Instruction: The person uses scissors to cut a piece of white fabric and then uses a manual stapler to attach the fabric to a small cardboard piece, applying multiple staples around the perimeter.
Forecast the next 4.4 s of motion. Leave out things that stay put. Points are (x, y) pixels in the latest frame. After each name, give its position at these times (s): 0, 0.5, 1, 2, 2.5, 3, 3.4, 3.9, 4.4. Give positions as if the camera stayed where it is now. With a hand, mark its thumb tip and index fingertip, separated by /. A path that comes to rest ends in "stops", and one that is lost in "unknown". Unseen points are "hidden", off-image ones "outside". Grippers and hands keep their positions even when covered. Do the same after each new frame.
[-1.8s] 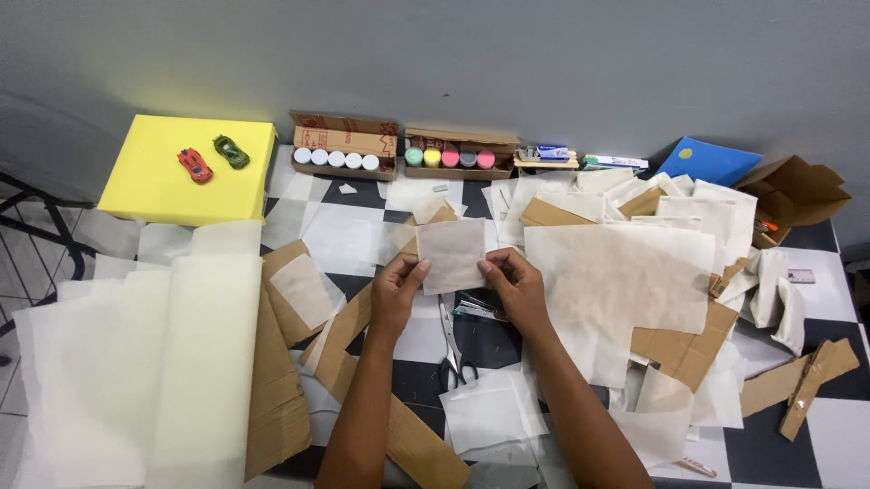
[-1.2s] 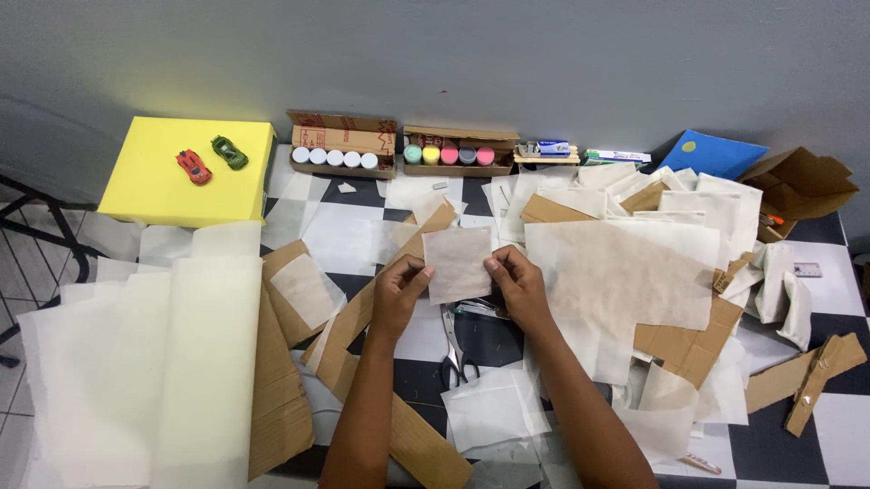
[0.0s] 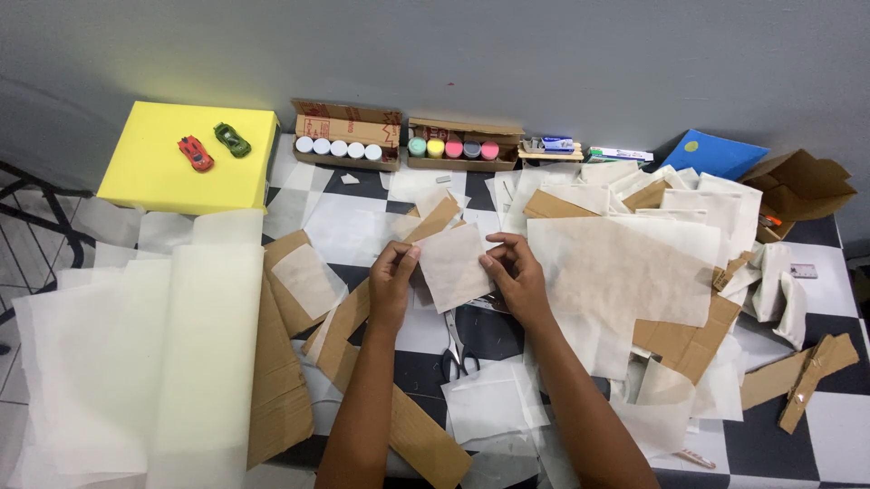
small cardboard square faced with white fabric: (454, 268) (458, 249) (434, 229) (412, 226) (451, 242) (466, 274) (427, 258) stops
black-handled scissors: (454, 342) (454, 342) (448, 337) (472, 328) (539, 279) (553, 285) (503, 331) stops
left hand: (416, 248)/(421, 261) (439, 262)/(432, 260) (423, 250)/(410, 241) (406, 253)/(385, 234) (435, 271)/(426, 248) (490, 305)/(474, 283) (461, 290)/(430, 271) (468, 295)/(438, 270) (466, 295)/(428, 266)
right hand: (484, 257)/(489, 239) (489, 245)/(496, 230) (444, 361)/(457, 335) (476, 353)/(480, 332) (498, 304)/(521, 275) (500, 307)/(519, 279) (481, 383)/(481, 327) (477, 381)/(478, 335) (479, 384)/(476, 338)

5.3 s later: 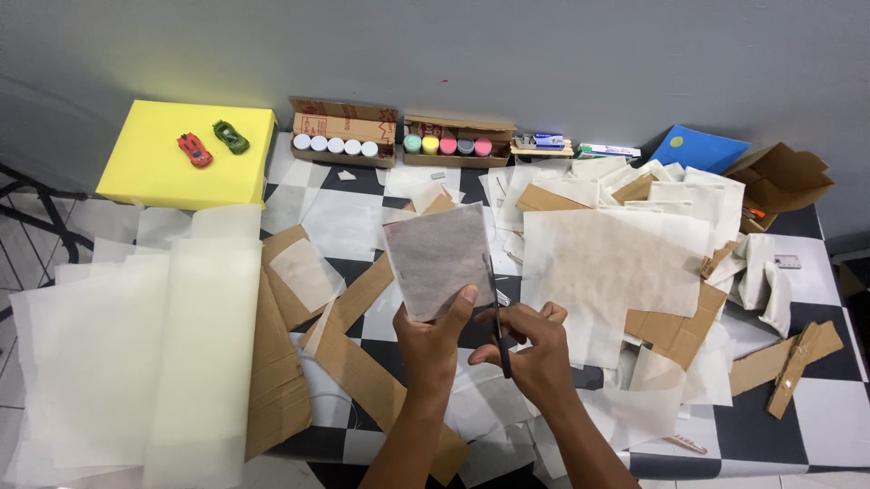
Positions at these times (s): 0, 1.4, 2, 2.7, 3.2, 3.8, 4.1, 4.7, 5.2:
small cardboard square faced with white fabric: (438, 261) (454, 283) (459, 291) (463, 300) (457, 294) (446, 285) (449, 288) (451, 295) (453, 301)
black-handled scissors: (498, 318) (504, 321) (505, 318) (509, 319) (544, 293) (496, 325) stops
left hand: (470, 288)/(442, 265) (478, 312)/(461, 292) (479, 319)/(468, 301) (480, 327)/(471, 314) (474, 324)/(457, 302) (472, 314)/(454, 295) (473, 317)/(461, 299) (473, 323)/(461, 305) (473, 327)/(464, 314)
right hand: (474, 362)/(480, 325) (475, 352)/(504, 337) (473, 352)/(506, 340) (479, 354)/(515, 349) (498, 315)/(510, 290) (466, 363)/(489, 334) (466, 357)/(492, 337) (465, 359)/(497, 340) (464, 362)/(501, 348)

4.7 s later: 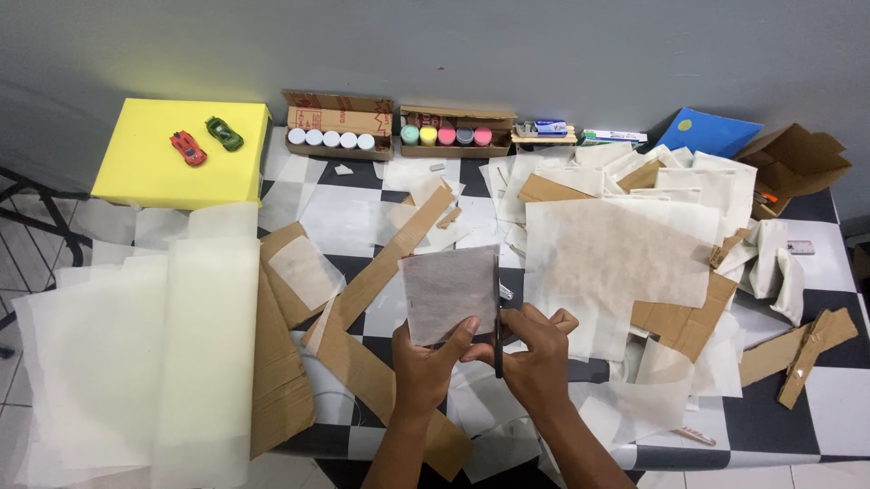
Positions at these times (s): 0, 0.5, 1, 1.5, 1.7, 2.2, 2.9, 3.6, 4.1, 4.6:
small cardboard square faced with white fabric: (450, 293) (453, 299) (457, 306) (468, 302) (476, 311) (509, 168) (458, 226) (442, 257) (395, 247) (405, 249)
black-handled scissors: (498, 319) (499, 321) (503, 321) (547, 284) (563, 276) (592, 198) (549, 254) (554, 274) (485, 319) (485, 318)
left hand: (473, 322)/(461, 303) (473, 326)/(464, 312) (475, 332)/(461, 310) (473, 335)/(456, 301) (476, 346)/(464, 314) (581, 403)/(555, 366) (462, 267)/(465, 265) (477, 291)/(467, 266) (443, 282)/(419, 270) (451, 289)/(426, 269)
right hand: (466, 359)/(498, 338) (465, 363)/(502, 347) (470, 360)/(505, 349) (500, 322)/(516, 272) (512, 302)/(520, 284) (531, 199)/(551, 192) (487, 265)/(507, 249) (495, 283)/(510, 268) (459, 371)/(464, 324) (459, 365)/(466, 328)

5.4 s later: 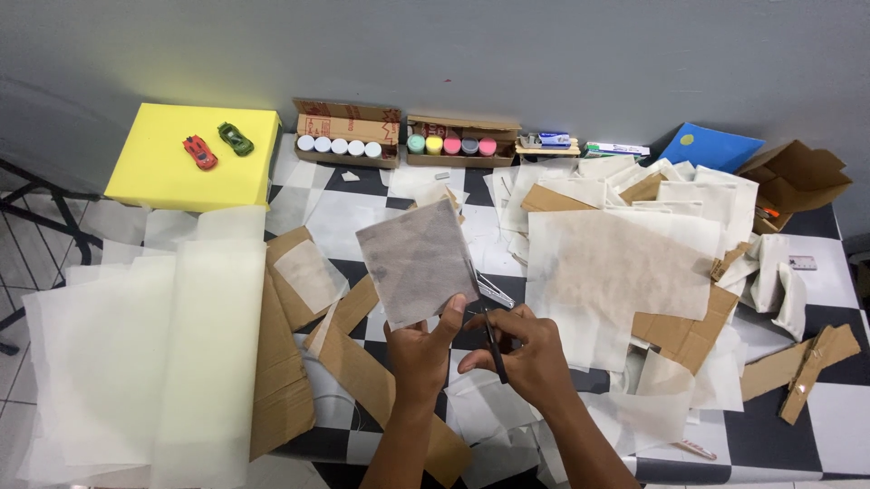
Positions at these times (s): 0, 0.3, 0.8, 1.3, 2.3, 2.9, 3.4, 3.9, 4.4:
small cardboard square faced with white fabric: (417, 264) (423, 269) (423, 275) (433, 281) (439, 289) (443, 293) (448, 300) (456, 310) (431, 288)
black-handled scissors: (489, 326) (488, 323) (487, 321) (493, 320) (496, 321) (496, 321) (501, 323) (507, 318) (531, 294)
left hand: (460, 300)/(432, 275) (463, 306)/(438, 282) (462, 309)/(448, 292) (468, 317)/(453, 296) (470, 326)/(452, 299) (473, 329)/(462, 310) (473, 336)/(456, 314) (475, 346)/(458, 321) (446, 329)/(431, 294)
right hand: (459, 369)/(471, 332) (461, 367)/(473, 331) (459, 369)/(475, 331) (464, 359)/(491, 345) (474, 371)/(502, 354) (467, 369)/(509, 353) (471, 368)/(507, 351) (478, 360)/(508, 347) (496, 318)/(515, 304)

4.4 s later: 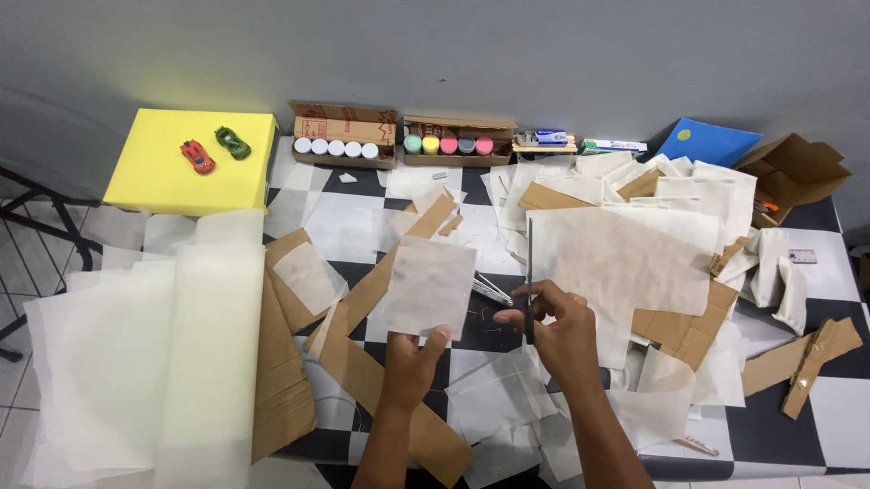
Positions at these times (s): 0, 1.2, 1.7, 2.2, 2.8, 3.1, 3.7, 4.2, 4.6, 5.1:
small cardboard square faced with white fabric: (430, 288) (412, 274) (410, 272) (410, 275) (421, 281) (428, 286) (440, 301) (436, 284) (413, 262) (437, 274)
black-handled scissors: (529, 292) (509, 309) (485, 329) (486, 329) (489, 328) (493, 324) (498, 313) (509, 290) (525, 298) (520, 294)
left hand: (445, 328)/(430, 294) (449, 299)/(408, 272) (448, 298)/(411, 269) (447, 300)/(416, 272) (455, 307)/(420, 275) (462, 314)/(426, 281) (471, 327)/(443, 297) (458, 320)/(446, 298) (418, 294)/(412, 278) (409, 289)/(416, 290)
right hand: (494, 316)/(513, 302) (486, 359)/(481, 321) (463, 374)/(461, 338) (463, 369)/(464, 338) (462, 368)/(471, 334) (466, 363)/(481, 337) (470, 360)/(505, 343) (482, 318)/(505, 302) (516, 318)/(538, 306) (526, 325)/(531, 300)

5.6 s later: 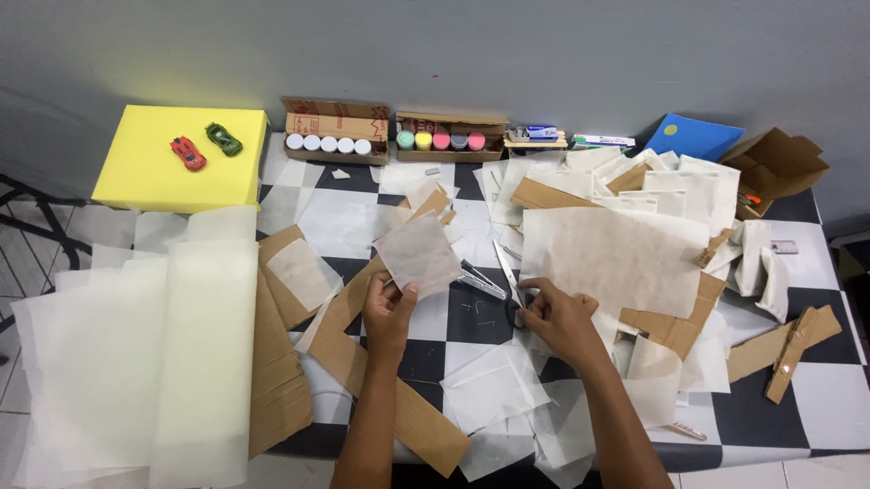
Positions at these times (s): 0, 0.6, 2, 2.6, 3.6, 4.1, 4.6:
small cardboard square faced with white fabric: (417, 255) (411, 266) (413, 251) (364, 256) (472, 275) (469, 274) (455, 274)
large notched white fabric sheet: (610, 268) (610, 268) (623, 260) (478, 209) (464, 224) stops
left hand: (414, 285)/(406, 277) (411, 286)/(399, 281) (410, 286)/(398, 276) (368, 280)/(359, 270) (397, 279)/(399, 269) (418, 300)/(404, 274) (429, 305)/(418, 283)
right hand: (522, 315)/(521, 292) (521, 315)/(521, 292) (650, 281)/(663, 266) (503, 273)/(512, 235) (509, 270)/(496, 269) (488, 261)/(484, 236) (496, 273)/(503, 254)

